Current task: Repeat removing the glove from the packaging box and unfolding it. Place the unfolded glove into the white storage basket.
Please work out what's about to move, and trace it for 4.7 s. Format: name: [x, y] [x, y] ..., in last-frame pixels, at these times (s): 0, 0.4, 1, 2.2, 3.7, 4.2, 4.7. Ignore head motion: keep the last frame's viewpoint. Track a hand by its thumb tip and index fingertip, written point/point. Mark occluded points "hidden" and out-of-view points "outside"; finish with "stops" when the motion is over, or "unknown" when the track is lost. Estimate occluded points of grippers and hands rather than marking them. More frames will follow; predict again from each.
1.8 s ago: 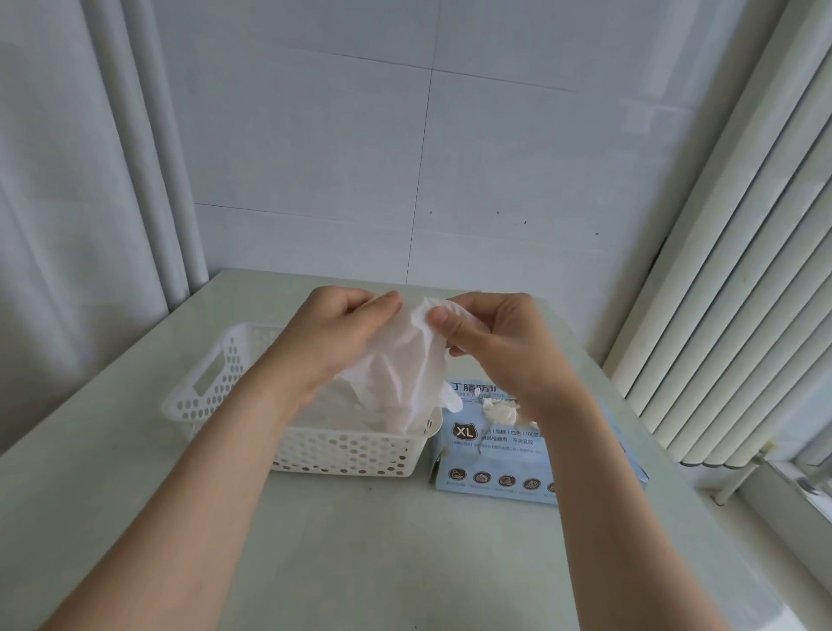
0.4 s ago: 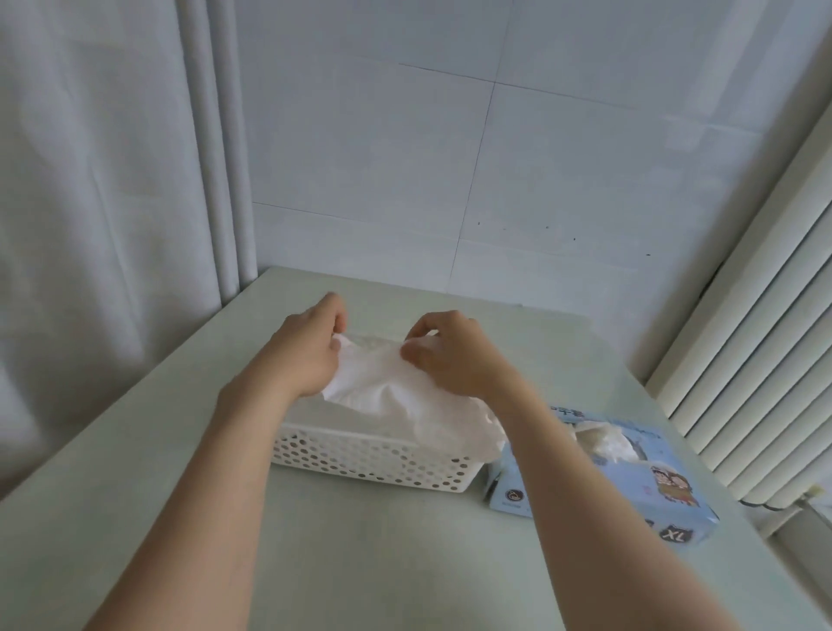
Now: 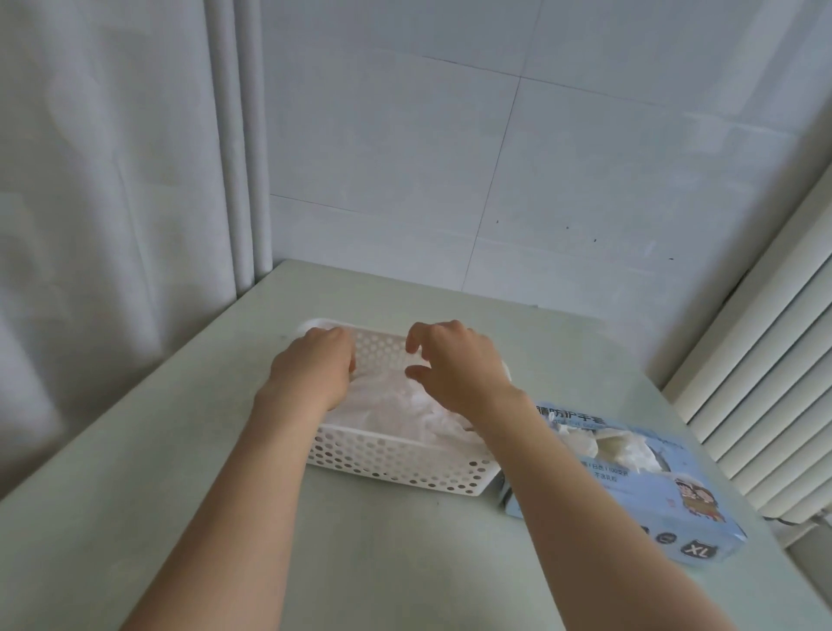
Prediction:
white disposable glove: [394, 406] [396, 416] [492, 435] stops
white disposable glove: hidden hidden hidden [611, 434] [567, 385] [548, 384] [527, 384]
left hand: [318, 364]/[346, 364] [375, 435]/[381, 392] [468, 368]/[480, 378] [607, 499]/[577, 433] [540, 331]/[539, 340] [512, 322]/[506, 335] [479, 302]/[496, 303]
right hand: [407, 366]/[410, 345] [424, 439]/[394, 402] [539, 367]/[506, 366] [610, 385]/[610, 397] [591, 344]/[564, 341] [566, 326]/[539, 358] [554, 328]/[526, 357]

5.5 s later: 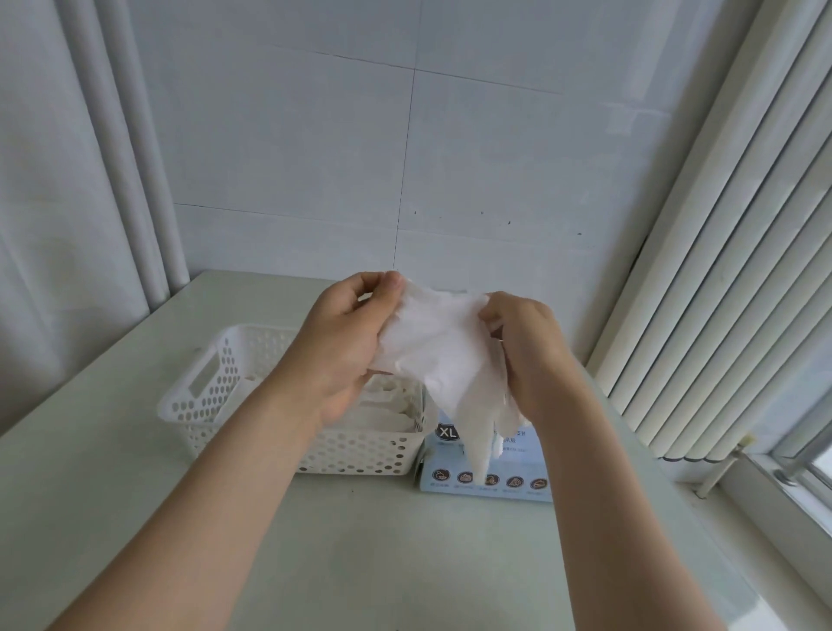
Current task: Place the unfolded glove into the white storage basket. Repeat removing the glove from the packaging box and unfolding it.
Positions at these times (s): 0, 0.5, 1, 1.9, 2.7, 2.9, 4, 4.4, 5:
white disposable glove: [449, 354] [399, 375] [301, 379] [303, 399] [309, 402] [316, 409] stops
white disposable glove: hidden hidden hidden hidden hidden hidden [496, 400] [504, 391] [498, 351]
left hand: [393, 277]/[406, 290] [345, 296]/[338, 307] [268, 326]/[244, 334] [289, 436]/[297, 393] [316, 382]/[313, 362] [354, 349]/[368, 347] [503, 456]/[473, 408] [500, 458]/[476, 403] [464, 373]/[479, 377]
right hand: [477, 324]/[486, 328] [446, 339]/[443, 314] [374, 339]/[357, 313] [404, 360]/[382, 363] [328, 415]/[344, 367] [408, 337]/[398, 334] [520, 376]/[518, 377] [545, 362]/[534, 358] [571, 304]/[554, 292]

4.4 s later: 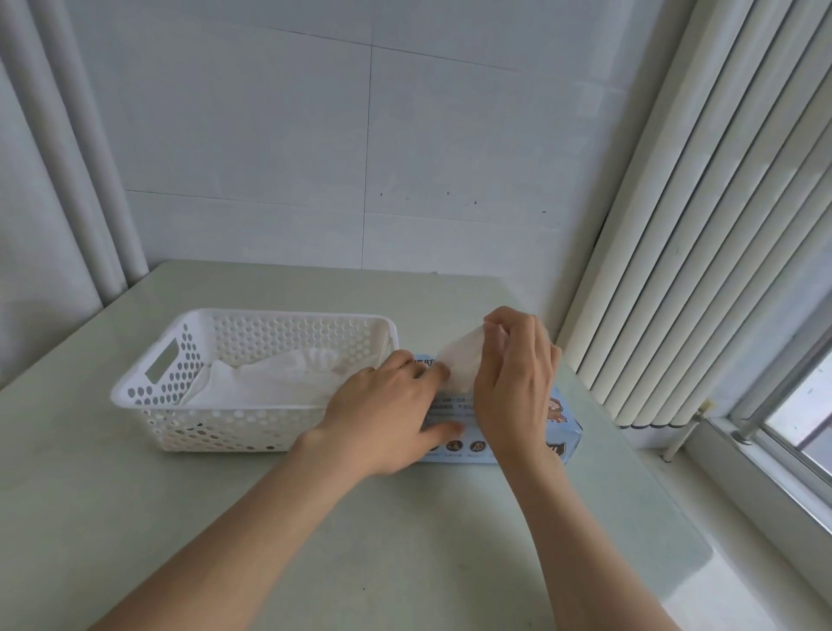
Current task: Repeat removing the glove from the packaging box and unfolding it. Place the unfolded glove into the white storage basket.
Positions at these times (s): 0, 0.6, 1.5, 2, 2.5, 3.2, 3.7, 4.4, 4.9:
white disposable glove: [464, 359] [428, 302] [279, 287] [284, 279] [278, 279] [273, 285] [262, 367] stops
left hand: [462, 423]/[440, 374] [423, 343]/[438, 346] [319, 254]/[334, 275] [294, 265]/[310, 287] [328, 260]/[333, 274] [287, 225]/[294, 270] [232, 312]/[218, 339] [267, 402]/[270, 375] [275, 394]/[271, 364]
right hand: [502, 329]/[491, 326] [520, 269]/[504, 258] [358, 269]/[339, 295] [362, 265]/[355, 267] [361, 275]/[357, 276] [373, 287]/[378, 288] [335, 328]/[335, 297] [317, 366]/[304, 355] [332, 352]/[326, 346]

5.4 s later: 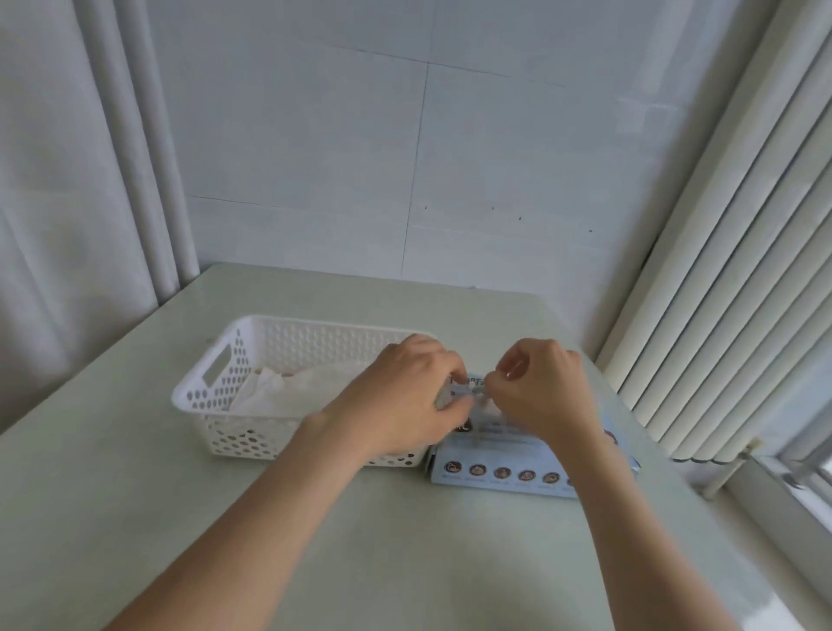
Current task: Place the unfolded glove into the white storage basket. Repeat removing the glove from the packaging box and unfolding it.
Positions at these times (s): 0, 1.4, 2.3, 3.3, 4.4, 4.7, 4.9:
white disposable glove: hidden [543, 385] [506, 395] [415, 356] [389, 333] [397, 342] [401, 344]
left hand: [473, 395]/[463, 375] [497, 449]/[483, 401] [470, 358]/[487, 377] [420, 314]/[407, 299] [370, 278]/[387, 279] [425, 296]/[429, 298] [385, 268]/[412, 287]
right hand: [499, 374]/[500, 375] [599, 325]/[590, 332] [526, 371]/[511, 337] [464, 326]/[479, 303] [436, 301]/[412, 289] [418, 296]/[419, 287] [417, 286]/[429, 282]

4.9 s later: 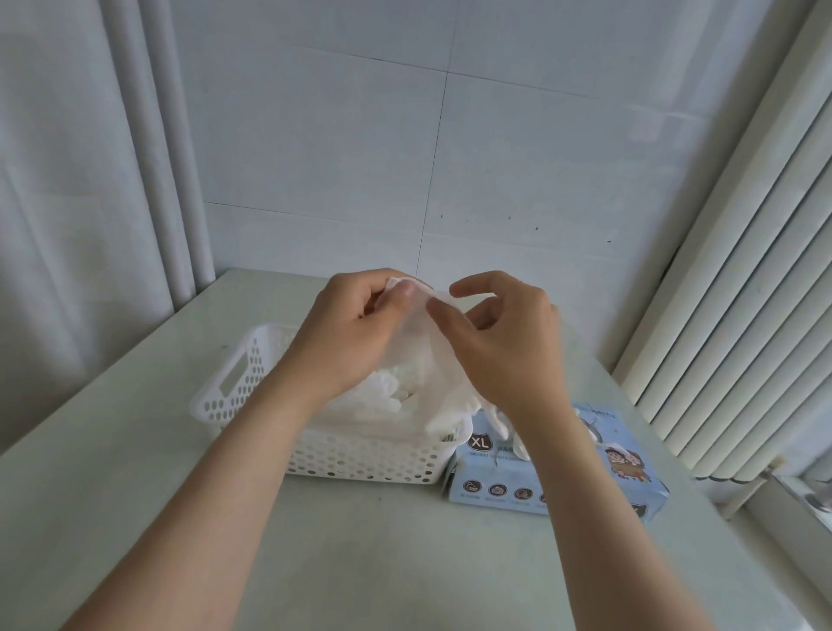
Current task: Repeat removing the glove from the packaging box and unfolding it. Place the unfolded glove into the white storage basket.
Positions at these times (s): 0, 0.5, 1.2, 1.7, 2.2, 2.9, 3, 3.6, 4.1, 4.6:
white disposable glove: [426, 362] [447, 337] [355, 397] [367, 408] [331, 401] stops
white disposable glove: hidden hidden hidden hidden hidden [534, 429] [537, 424] [553, 403] [543, 415] [548, 424]
left hand: [407, 281]/[434, 300] [382, 264]/[390, 294] [280, 355]/[274, 363] [336, 425]/[345, 396] [440, 373]/[451, 376] [533, 450]/[530, 409] [532, 452]/[526, 412] [527, 457]/[525, 431] [526, 436]/[525, 412] [540, 397]/[542, 391]
right hand: [439, 299]/[452, 295] [494, 311]/[476, 327] [400, 352]/[408, 330] [380, 423]/[384, 382] [502, 349]/[472, 347] [549, 402]/[543, 410] [550, 394]/[543, 403] [599, 357]/[584, 365] [545, 369]/[541, 374] [570, 403]/[547, 365]

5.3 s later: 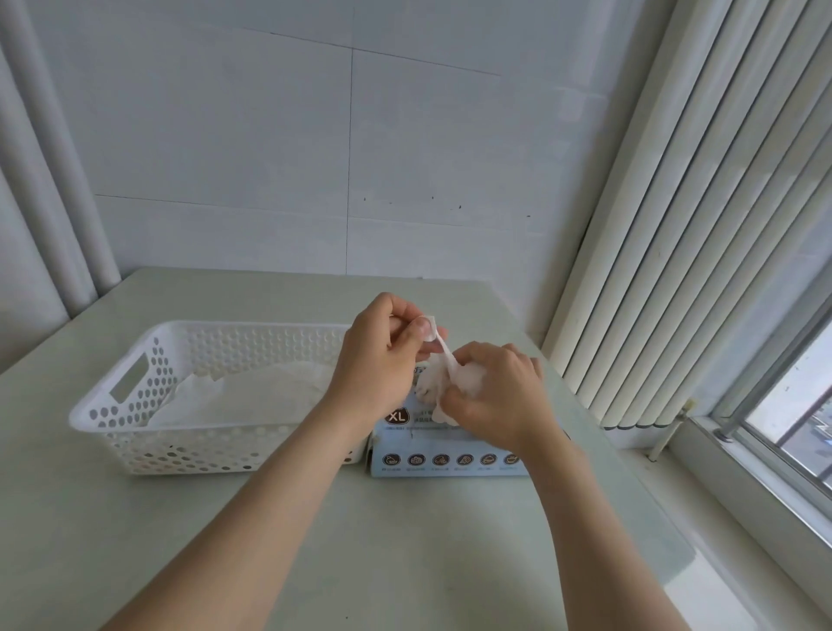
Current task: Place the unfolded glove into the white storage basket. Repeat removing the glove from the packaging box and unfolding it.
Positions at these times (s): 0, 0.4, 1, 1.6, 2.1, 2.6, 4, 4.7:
white disposable glove: [449, 377] [452, 385] [467, 371] [502, 368] [489, 362] [471, 379] [404, 343] [321, 323]
left hand: [420, 322]/[421, 325] [438, 319]/[442, 328] [460, 388]/[452, 357] [464, 405]/[450, 426] [495, 386]/[467, 339] [442, 341]/[451, 344] [346, 256]/[380, 283] [305, 257]/[321, 276]
right hand: [448, 387]/[448, 374] [447, 352]/[448, 359] [489, 340]/[473, 337] [560, 337]/[540, 330] [528, 311]/[509, 321] [502, 352]/[492, 336] [441, 293]/[429, 287] [359, 294]/[338, 248]

